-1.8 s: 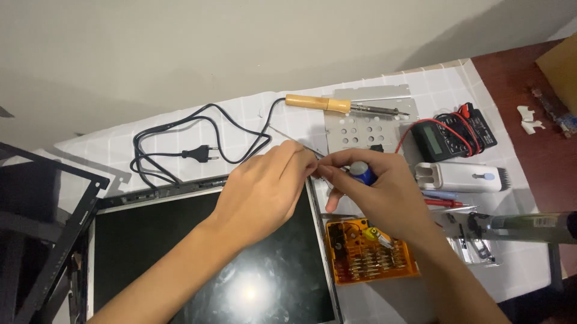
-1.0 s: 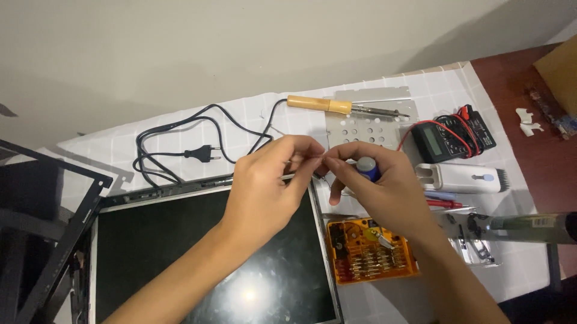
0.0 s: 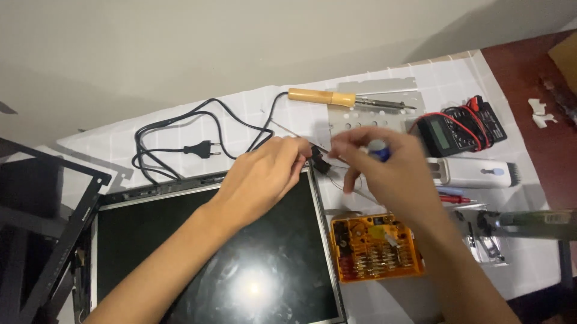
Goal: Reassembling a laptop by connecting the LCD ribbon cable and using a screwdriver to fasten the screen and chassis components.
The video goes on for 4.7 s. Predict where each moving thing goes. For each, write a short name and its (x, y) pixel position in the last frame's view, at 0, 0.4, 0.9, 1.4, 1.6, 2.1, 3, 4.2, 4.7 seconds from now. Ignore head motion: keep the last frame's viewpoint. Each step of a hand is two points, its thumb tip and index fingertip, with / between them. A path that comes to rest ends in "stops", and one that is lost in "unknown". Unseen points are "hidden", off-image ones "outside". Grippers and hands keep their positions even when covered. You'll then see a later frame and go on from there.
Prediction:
blue-handled screwdriver: (378, 151) (341, 181) (332, 177) (332, 177) (332, 177) (374, 137) (295, 93) (308, 130) (314, 141)
left hand: (296, 162)/(298, 156) (289, 163)/(294, 164) (304, 164)/(299, 165) (315, 178)/(312, 172) (313, 183)/(313, 174) (302, 169)/(302, 158) (293, 154)/(300, 153) (309, 162)/(310, 158) (309, 162)/(315, 163)
right hand: (339, 143)/(335, 146) (307, 190)/(322, 193) (306, 189)/(319, 189) (307, 190)/(317, 188) (308, 188)/(316, 184) (385, 72)/(360, 131) (266, 60)/(266, 106) (297, 152)/(295, 129) (312, 152)/(281, 103)

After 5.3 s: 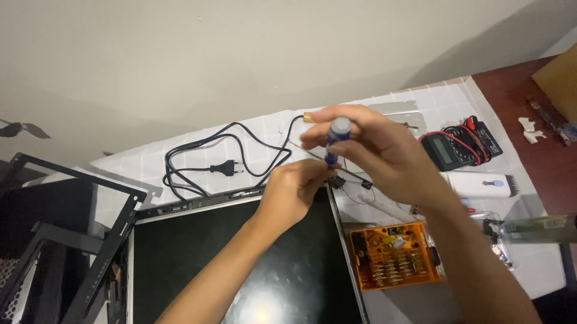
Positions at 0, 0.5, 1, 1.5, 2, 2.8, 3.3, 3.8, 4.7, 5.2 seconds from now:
blue-handled screwdriver: (334, 144) (348, 145) (348, 143) (348, 142) (344, 143) (293, 115) (289, 115) (299, 121) (326, 135) (330, 132)
left hand: (332, 172)/(331, 177) (329, 174)/(329, 180) (334, 172)/(341, 169) (332, 172)/(337, 167) (333, 174)/(338, 168) (312, 151)/(318, 146) (310, 151)/(317, 146) (313, 153)/(320, 150) (327, 167)/(335, 164) (327, 168)/(335, 163)
right hand: (335, 145)/(316, 117) (362, 152)/(335, 175) (389, 104)/(361, 156) (357, 128)/(341, 105) (341, 149)/(334, 119) (338, 179)/(329, 177) (335, 177)/(333, 176) (340, 171)/(336, 169) (324, 138)/(314, 109) (331, 142)/(331, 108)

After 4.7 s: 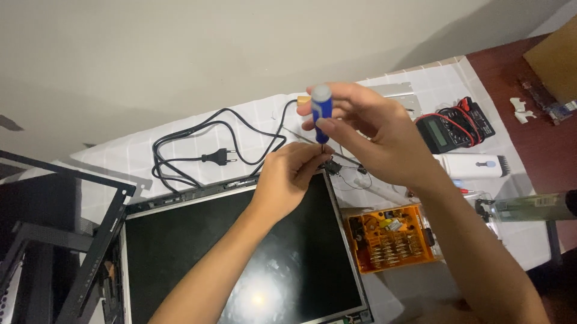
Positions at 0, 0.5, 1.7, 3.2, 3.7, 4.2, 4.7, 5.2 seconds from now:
blue-handled screwdriver: (322, 121) (326, 119) (338, 138) (347, 128) (328, 130) (327, 131) (331, 135) (333, 128)
left hand: (323, 155)/(330, 152) (323, 155)/(330, 150) (325, 160)/(332, 160) (338, 160)/(327, 158) (338, 159)/(335, 157) (334, 158)/(337, 154) (337, 155)/(321, 164) (343, 157)/(333, 158)
right hand: (321, 126)/(310, 94) (329, 129)/(328, 93) (314, 159)/(320, 118) (326, 147)/(333, 96) (333, 141)/(331, 115) (333, 141)/(320, 124) (329, 151)/(322, 111) (319, 154)/(319, 118)

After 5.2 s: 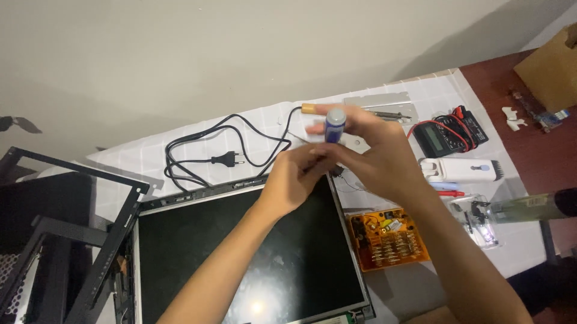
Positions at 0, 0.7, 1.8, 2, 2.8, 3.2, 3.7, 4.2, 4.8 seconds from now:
blue-handled screwdriver: (334, 131) (337, 132) (223, 188) (186, 227) (154, 271) (155, 270) (213, 278) (409, 268) (397, 287)
black laptop screen bezel: (54, 238) (54, 238) (54, 238) (54, 238) (54, 238) (54, 238) (54, 238) (40, 236) (222, 154)
left hand: (344, 158)/(334, 159) (340, 160)/(340, 150) (242, 219)/(222, 229) (213, 253)/(198, 277) (184, 294)/(170, 313) (182, 293)/(169, 313) (213, 314)/(206, 311) (88, 299)/(67, 274) (198, 314)/(232, 302)
right hand: (321, 153)/(321, 119) (337, 128)/(319, 114) (332, 169)/(333, 174) (330, 171)/(326, 179) (326, 168)/(322, 177) (314, 170)/(320, 178) (222, 284)/(206, 246) (386, 228)/(384, 258) (376, 248)/(355, 247)

